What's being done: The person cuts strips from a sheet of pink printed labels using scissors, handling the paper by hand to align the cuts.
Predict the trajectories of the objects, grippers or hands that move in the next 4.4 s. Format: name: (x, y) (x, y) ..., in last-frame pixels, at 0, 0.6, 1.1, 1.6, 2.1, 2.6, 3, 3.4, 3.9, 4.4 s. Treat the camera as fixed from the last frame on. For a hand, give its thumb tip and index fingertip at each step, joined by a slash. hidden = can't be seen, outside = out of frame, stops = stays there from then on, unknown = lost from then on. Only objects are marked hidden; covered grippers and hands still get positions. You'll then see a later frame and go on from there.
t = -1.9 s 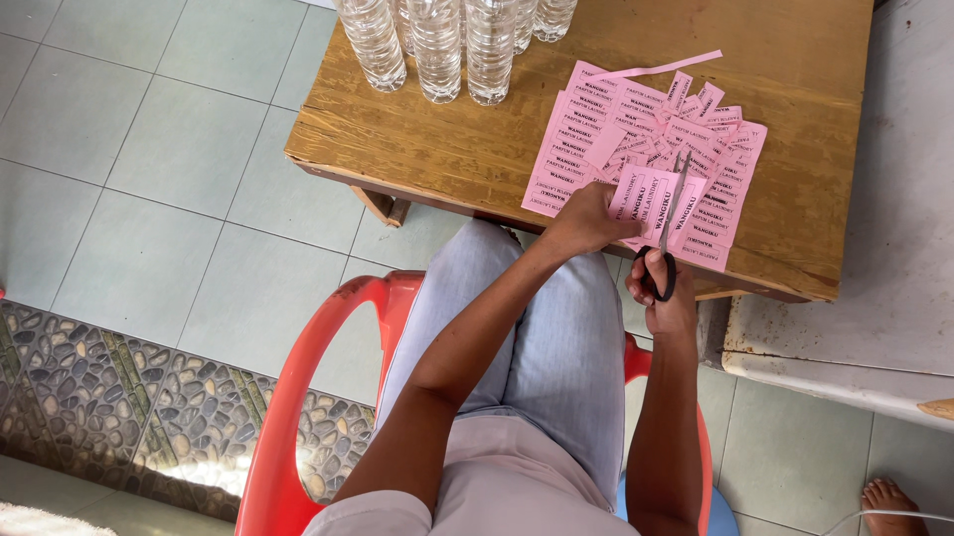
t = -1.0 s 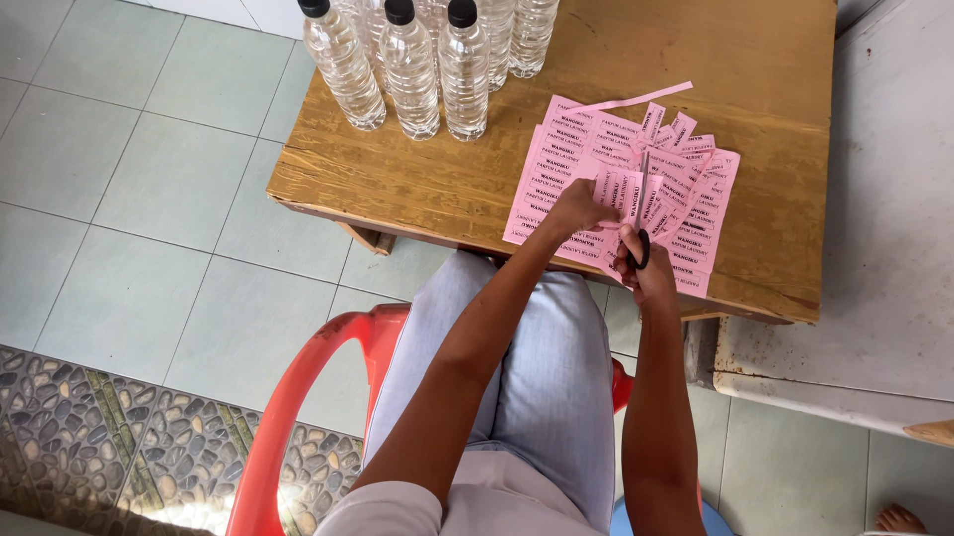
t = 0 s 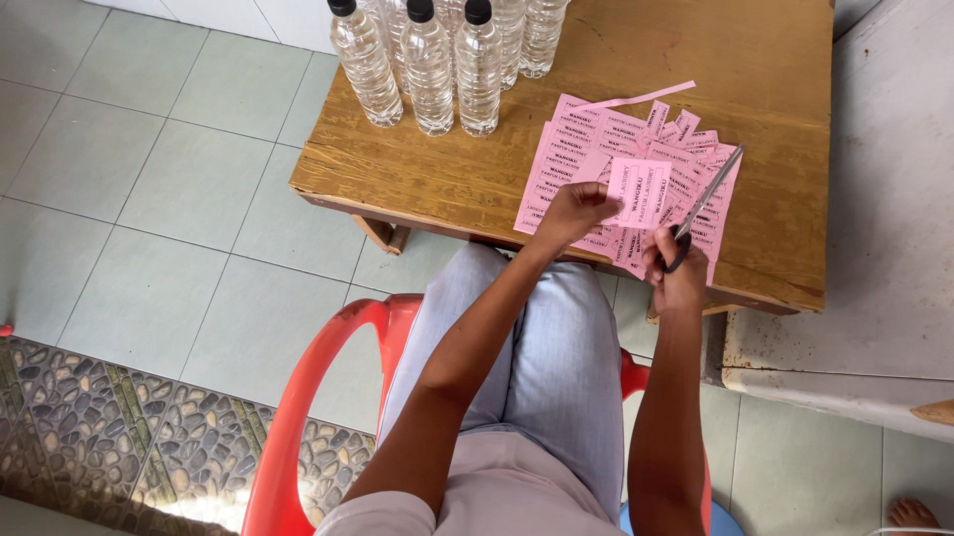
black-handled scissors: (689, 220) (621, 281) (637, 264) stops
small pink label piece: (638, 194) (615, 187) (643, 193) stops
left hand: (621, 208)/(623, 199) (599, 204)/(601, 194) (623, 208)/(625, 193) (625, 215)/(627, 199) stops
right hand: (658, 227)/(651, 239) (608, 303)/(594, 323) (619, 287)/(607, 302) (624, 285)/(611, 302) (624, 285)/(611, 303) (625, 284)/(612, 302) (626, 283)/(612, 301) (627, 282)/(613, 300) (627, 281)/(619, 302) (624, 284)/(622, 308)

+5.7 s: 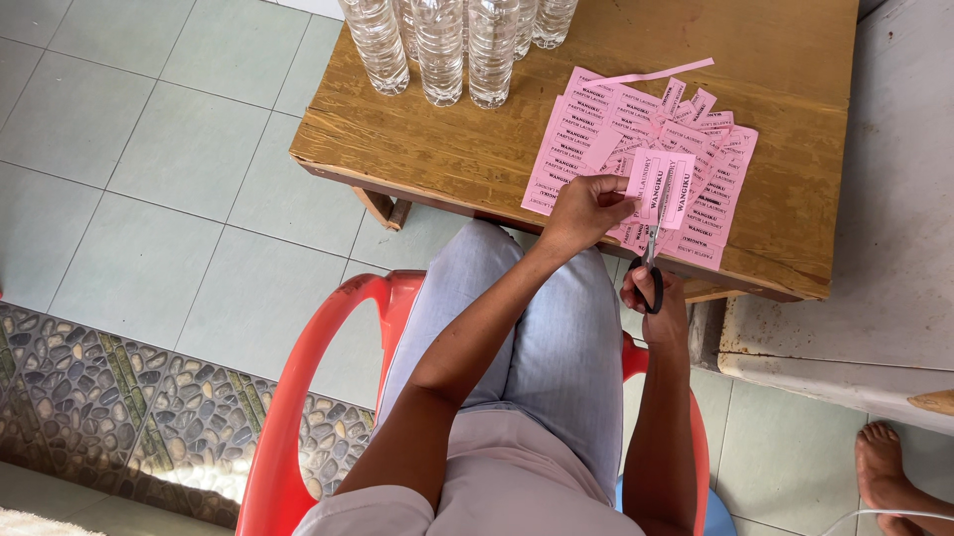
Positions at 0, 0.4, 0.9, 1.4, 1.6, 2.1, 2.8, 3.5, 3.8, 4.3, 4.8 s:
black-handled scissors: (651, 246) (649, 246) (650, 246) (652, 246) (652, 246) (654, 244) (652, 240) (648, 229) (640, 207) (669, 213) (665, 229)
small pink label piece: (656, 188) (655, 186) (656, 196) (653, 197) (654, 197) (652, 202) (651, 199) (646, 187) (635, 179) (630, 189) (618, 236)
left hand: (636, 205)/(644, 184) (634, 205)/(642, 185) (636, 211)/(643, 190) (635, 216)/(644, 196) (634, 217)/(644, 196) (637, 222)/(646, 201) (636, 216)/(647, 197) (640, 207)/(642, 187) (629, 191)/(630, 177) (622, 197)/(623, 193) (630, 235)/(640, 219)
right hand: (634, 261)/(625, 284) (629, 259)/(625, 284) (635, 259)/(623, 285) (637, 258)/(625, 284) (635, 257)/(625, 283) (643, 255)/(629, 281) (641, 246)/(628, 274) (634, 232)/(628, 264) (624, 212)/(622, 243) (641, 216)/(628, 227) (633, 255)/(644, 260)

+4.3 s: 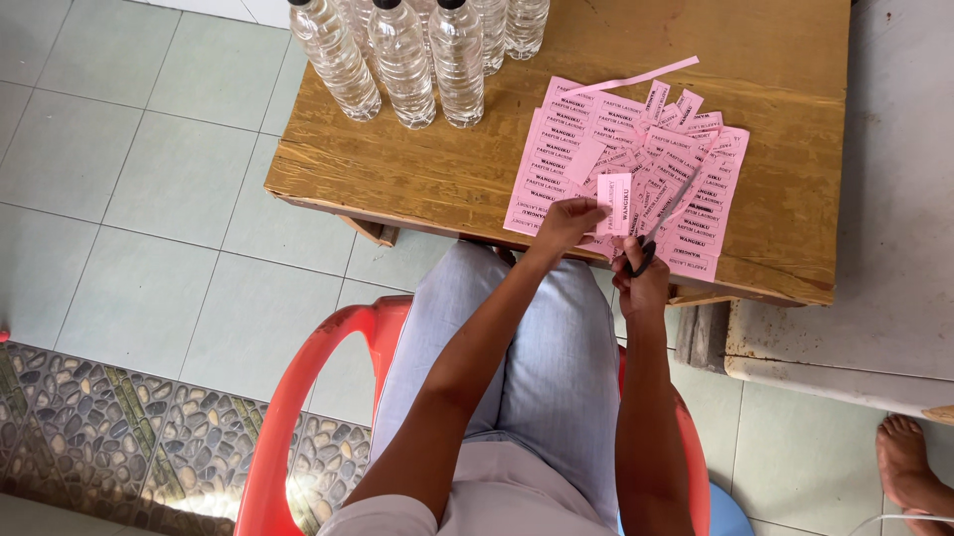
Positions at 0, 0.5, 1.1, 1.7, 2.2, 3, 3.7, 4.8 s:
black-handled scissors: (656, 228) (651, 249) (690, 256) (614, 315) stops
small pink label piece: (614, 204) (601, 259) (616, 267) (611, 237) (616, 246) (621, 240) (618, 246) (617, 249)
left hand: (607, 213)/(609, 208) (612, 260)/(621, 242) (608, 259)/(615, 247) (606, 245)/(600, 232) (606, 247)/(601, 237) (616, 248)/(614, 233) (611, 253)/(610, 234) (608, 256)/(607, 237)
right hand: (627, 232)/(615, 243) (619, 276)/(630, 281) (641, 288)/(649, 293) (587, 343)/(577, 345) (588, 345)/(579, 353) (590, 342)/(579, 352) (594, 343)/(581, 353) (587, 340)/(586, 361)

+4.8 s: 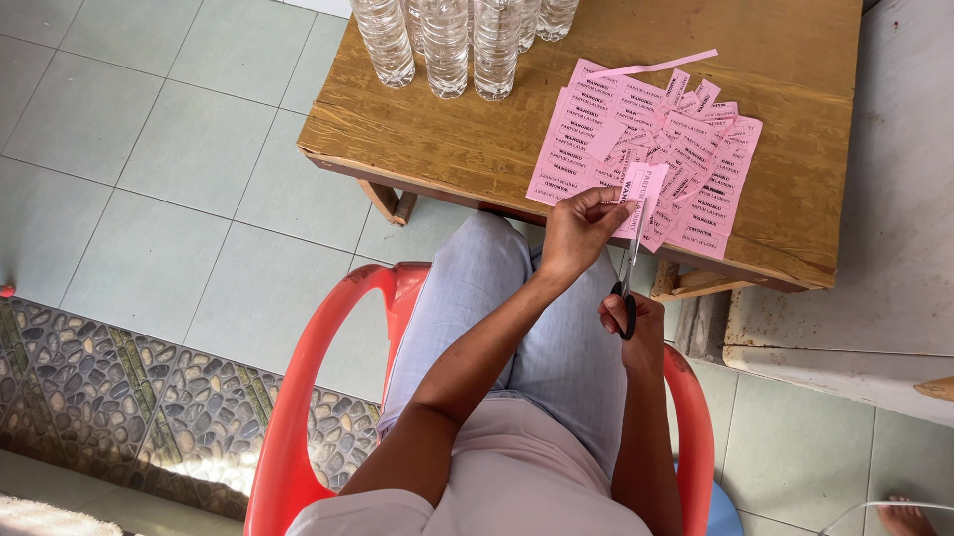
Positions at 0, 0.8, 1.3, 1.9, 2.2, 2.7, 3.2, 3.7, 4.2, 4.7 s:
black-handled scissors: (630, 268) (633, 267) (638, 268) (636, 270) (638, 271) (639, 268) (638, 265) (641, 264) (642, 262) (644, 246)
small pink label piece: (639, 199) (640, 201) (644, 206) (642, 210) (643, 220) (644, 222) (643, 220) (642, 227) (640, 226) (639, 216)
left hand: (631, 206)/(631, 189) (631, 218)/(635, 196) (635, 223)/(642, 198) (632, 221)/(636, 200) (633, 231)/(636, 207) (638, 234)/(640, 207) (638, 234)/(641, 207) (636, 238)/(645, 213) (635, 240)/(643, 217) (634, 227)/(643, 205)
right hand: (604, 292)/(601, 313) (611, 288)/(608, 310) (617, 285)/(608, 305) (614, 291)/(609, 313) (621, 290)/(603, 306) (624, 288)/(601, 298) (621, 282)/(605, 298) (623, 281)/(606, 298) (621, 275)/(606, 297) (628, 257)/(613, 281)

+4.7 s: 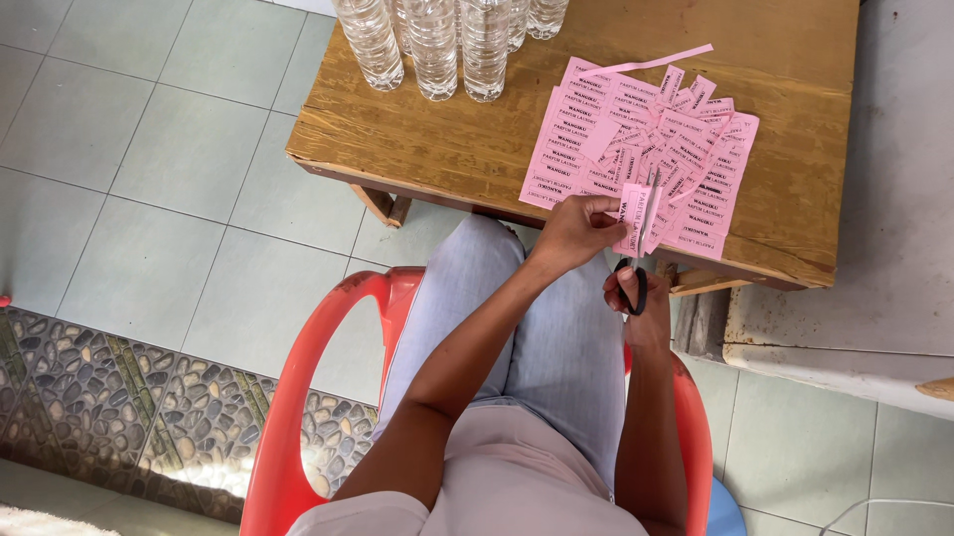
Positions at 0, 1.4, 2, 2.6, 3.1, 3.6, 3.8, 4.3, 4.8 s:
black-handled scissors: (638, 249) (737, 181) (752, 145) (725, 155) (764, 99) (747, 65) (707, 86) (735, 150) (713, 154)
long pink label sheet: (680, 153) (680, 153) (680, 153) (695, 169) (727, 75) (675, 17) (647, 84) (630, 151) (593, 186)
left hand: (627, 230)/(636, 207) (609, 156)/(609, 139) (684, 167)/(694, 151) (692, 161)/(702, 151) (704, 63)/(715, 62) (625, 28)/(636, 20) (587, 60)/(562, 67) (564, 148)/(573, 121) (607, 221)/(611, 207)
right hand: (622, 260)/(607, 285) (699, 184)/(701, 196) (718, 161)/(729, 175) (713, 177)/(720, 176) (726, 120)/(742, 127) (710, 94)/(741, 101) (683, 129)/(700, 117) (688, 192)/(706, 176) (664, 199)/(683, 188)

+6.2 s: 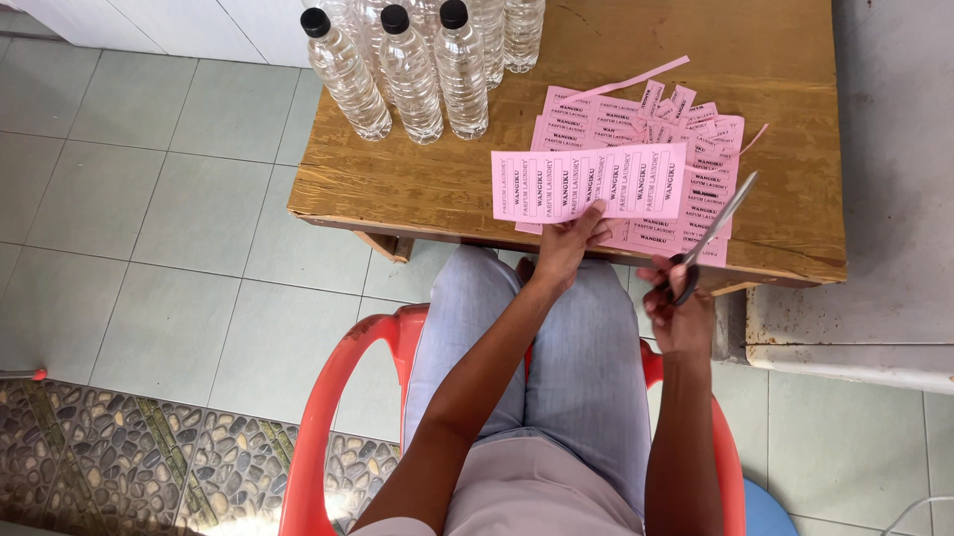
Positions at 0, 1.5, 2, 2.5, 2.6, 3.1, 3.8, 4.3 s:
black-handled scissors: (701, 246) (647, 245) (654, 240) (655, 241) (656, 242) (658, 240) stops
long pink label sheet: (589, 183) (598, 185) (605, 183) stops
left hand: (604, 198)/(602, 199) (616, 198)/(613, 197) (622, 197)/(619, 194) (624, 199)/(622, 193) stops
right hand: (680, 260)/(657, 260) (635, 264)/(623, 283) (647, 260)/(629, 278) (648, 259)/(630, 280) (648, 259)/(629, 280) (650, 259)/(631, 280) (652, 259)/(638, 281) (649, 256)/(641, 281)

